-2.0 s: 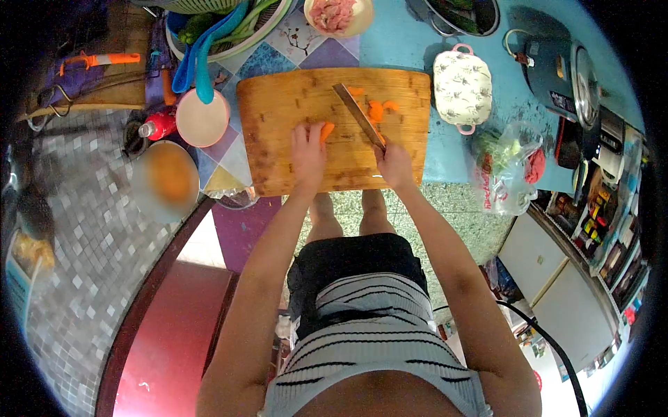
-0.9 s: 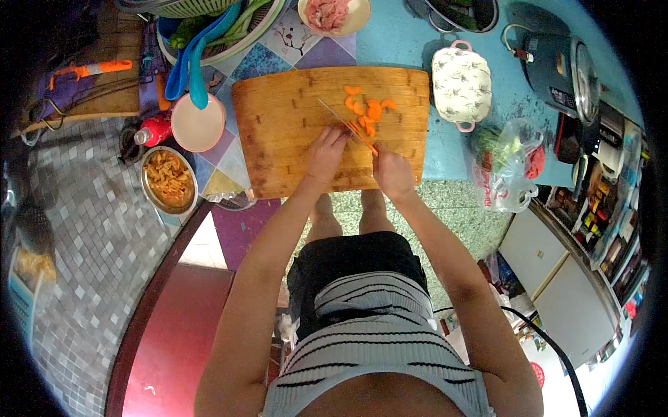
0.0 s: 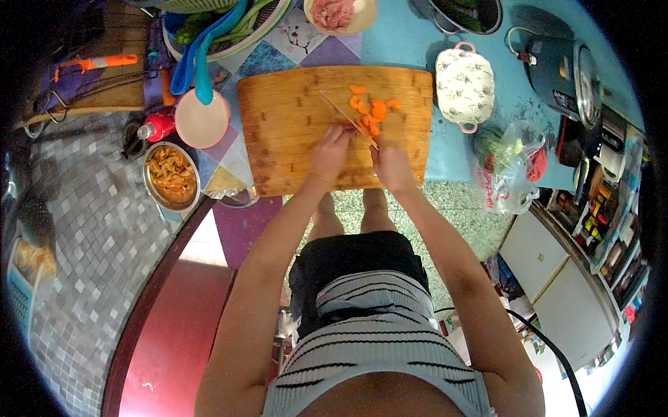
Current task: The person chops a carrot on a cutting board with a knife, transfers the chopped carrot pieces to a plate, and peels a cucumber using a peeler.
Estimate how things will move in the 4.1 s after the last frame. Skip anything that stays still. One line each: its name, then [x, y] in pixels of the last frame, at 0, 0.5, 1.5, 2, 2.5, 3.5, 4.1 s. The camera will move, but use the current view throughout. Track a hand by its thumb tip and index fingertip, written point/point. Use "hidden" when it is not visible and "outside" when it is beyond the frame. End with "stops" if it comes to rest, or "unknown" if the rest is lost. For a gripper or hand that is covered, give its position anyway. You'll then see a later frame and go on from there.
cleaver knife: [349, 118] [347, 119] [348, 126] [338, 112] [344, 123] [334, 117] [331, 112]
left hand: [347, 142]/[352, 132] [346, 142]/[351, 134] [343, 144]/[348, 135] [343, 145]/[347, 136] [341, 146]/[346, 137] [337, 148]/[343, 139] [334, 151]/[339, 141]
right hand: [375, 149]/[376, 140] [371, 149]/[375, 143] [368, 149]/[371, 138] [359, 143]/[365, 138] [366, 152]/[368, 145] [357, 152]/[362, 143] [352, 145]/[357, 137]

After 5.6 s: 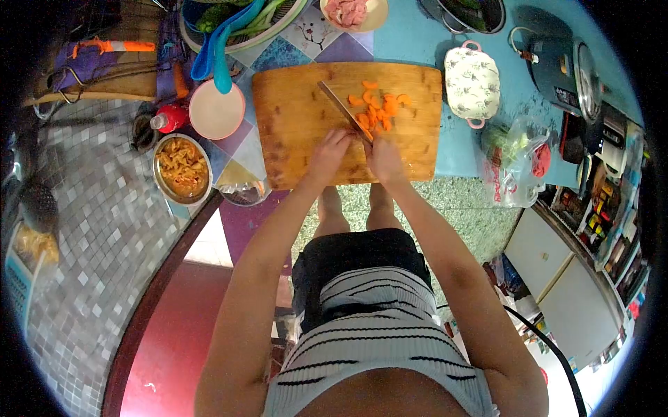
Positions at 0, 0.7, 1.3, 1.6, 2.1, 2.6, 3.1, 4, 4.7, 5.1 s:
cleaver knife: [345, 112] [345, 118] [341, 119] [343, 115] [341, 116] [340, 122] [339, 124] [336, 120] [340, 120] [353, 137]
left hand: [344, 146]/[350, 137] [344, 147]/[349, 138] [342, 149]/[348, 138] [340, 150]/[345, 140] [338, 153]/[343, 144] [338, 154]/[344, 144] [336, 155]/[342, 146] [333, 154]/[339, 144] [333, 146]/[332, 138] [391, 183]/[396, 150]
right hand: [365, 144]/[373, 142] [367, 149]/[374, 147] [362, 152]/[368, 149] [362, 149]/[367, 145] [359, 151]/[365, 146] [359, 152]/[366, 151] [360, 153]/[364, 148] [355, 152]/[358, 149] [359, 153]/[365, 147] [396, 152]/[404, 138]

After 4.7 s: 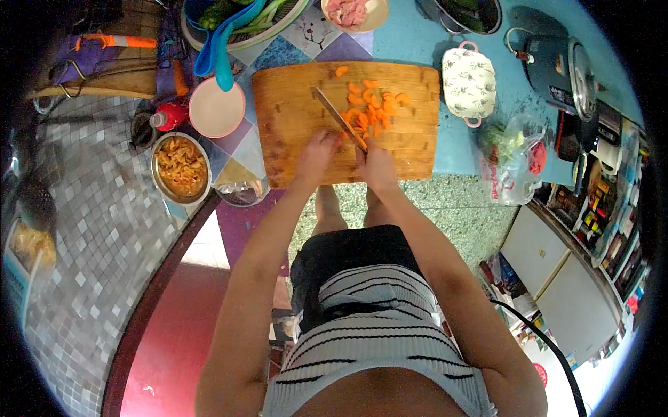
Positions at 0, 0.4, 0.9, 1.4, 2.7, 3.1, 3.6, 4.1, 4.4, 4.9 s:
cleaver knife: [340, 119] [353, 135] [398, 147] [394, 111] [408, 95] [489, 88] [495, 89] [502, 111] stops
pile of carrot slices: [372, 107] [371, 111] [383, 108] [379, 121] [404, 107] [473, 84] [465, 83] stops
left hand: [333, 144]/[332, 137] [391, 180]/[396, 148] [376, 131]/[374, 99] [383, 134]/[376, 98] [427, 120]/[407, 85] [493, 91]/[478, 67] [508, 130]/[512, 110] [464, 84]/[467, 67] [443, 88]/[445, 76] [458, 86]/[458, 80]
right hand: [359, 151]/[364, 145] [395, 150]/[403, 136] [433, 164]/[436, 148] [422, 145]/[422, 132] [406, 141]/[401, 146] [487, 121]/[481, 128] [506, 120]/[494, 123] [509, 135]/[499, 141] [504, 136]/[494, 136] [500, 132]/[491, 138]

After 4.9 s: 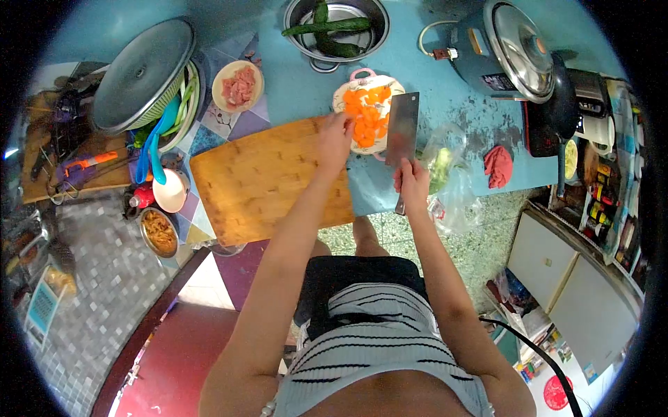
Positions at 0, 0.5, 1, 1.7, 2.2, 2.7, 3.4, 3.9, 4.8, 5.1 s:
cleaver knife: [402, 130] [311, 162] [303, 160] [317, 178] [280, 183] [285, 175] [288, 169] [282, 178] [306, 150] [297, 133]
curved cucumber: [328, 45] [328, 45] [336, 46] [290, 106] [251, 205] [244, 206] [240, 202] [242, 193] [237, 223] [233, 224]
left hand: [347, 125]/[346, 119] [322, 43]/[331, 30] [327, 43]/[347, 30] [286, 117]/[293, 107] [279, 202]/[270, 191] [275, 207]/[262, 194] [211, 197]/[220, 195] [231, 207]/[241, 207] [236, 226]/[241, 216] [232, 227]/[238, 215]
right hand: [404, 160]/[397, 169] [334, 194]/[330, 171] [343, 189]/[340, 165] [332, 201]/[335, 171] [299, 210]/[306, 205] [300, 200]/[307, 197] [301, 198]/[310, 193] [291, 211]/[299, 209] [317, 190]/[323, 180] [301, 175]/[304, 161]

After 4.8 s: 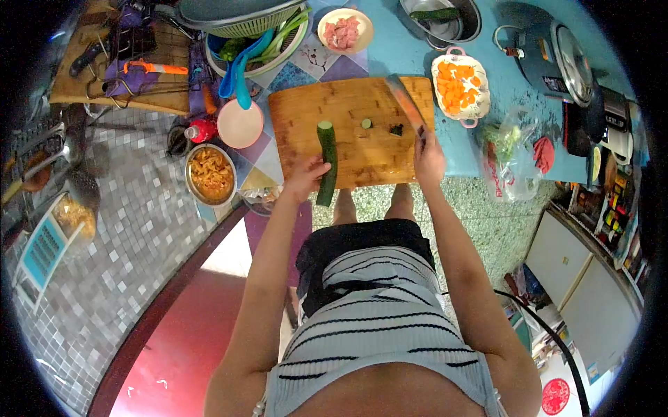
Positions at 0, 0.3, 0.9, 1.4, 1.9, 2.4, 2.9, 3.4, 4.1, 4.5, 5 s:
cleaver knife: [407, 103] [403, 85] stops
curved cucumber: [330, 162] [328, 161] [291, 191] [280, 200] [203, 236] [171, 246] [162, 246] [164, 240] [170, 242] [164, 247] [158, 252]
skimmer with dark red handle: hidden hidden hidden [28, 215] [28, 215] [28, 216] [20, 195] [46, 198] [62, 194] [31, 146] [30, 134]
cucumber stem end: [396, 130] [396, 130] [346, 132] [354, 136] [360, 139] stops
small cucumber tip: [366, 123] [366, 123] [358, 123] [357, 128] stops
left hand: [329, 164]/[330, 157] [326, 164]/[330, 155] [288, 195]/[290, 182] [276, 208]/[280, 191] [201, 247]/[210, 221] [167, 258]/[179, 235] [159, 255]/[168, 236] [160, 244]/[166, 229] [164, 246]/[171, 229] [161, 251]/[168, 235] [152, 256]/[156, 239]
right hand: [418, 139]/[424, 132] [406, 123]/[413, 110] [359, 134]/[354, 119] [324, 125]/[323, 112] [20, 215]/[21, 197] unknown

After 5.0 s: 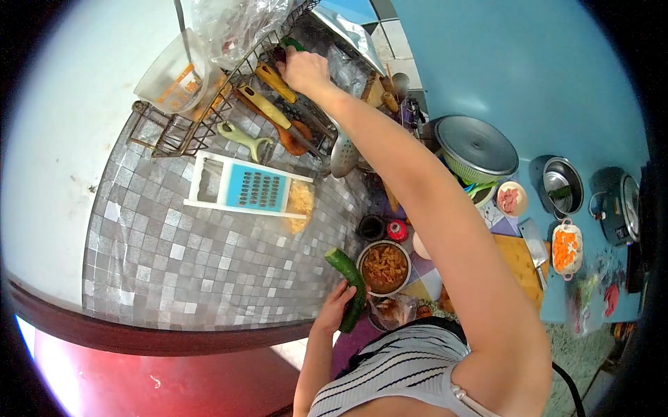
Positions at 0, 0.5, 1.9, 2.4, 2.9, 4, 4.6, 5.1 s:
curved cucumber: [357, 288] [357, 284] [368, 306] [366, 308] [388, 293] [420, 295] stops
pale green peeler: [245, 141] [245, 141] [245, 134] [272, 137] [422, 185] [431, 282] [426, 280] [426, 280]
skimmer with dark red handle: [317, 109] [320, 104] [308, 83] stops
left hand: [354, 287]/[359, 279] [355, 285]/[359, 278] [364, 307]/[370, 300] [363, 309]/[370, 299] [385, 294]/[394, 286] [413, 290]/[428, 291] stops
right hand: [279, 65]/[292, 58] [283, 68]/[299, 60] [255, 151]/[263, 136] [271, 161]/[288, 153] [417, 186]/[421, 196] [431, 279]/[428, 280] [426, 278]/[423, 282] [426, 277]/[422, 282]

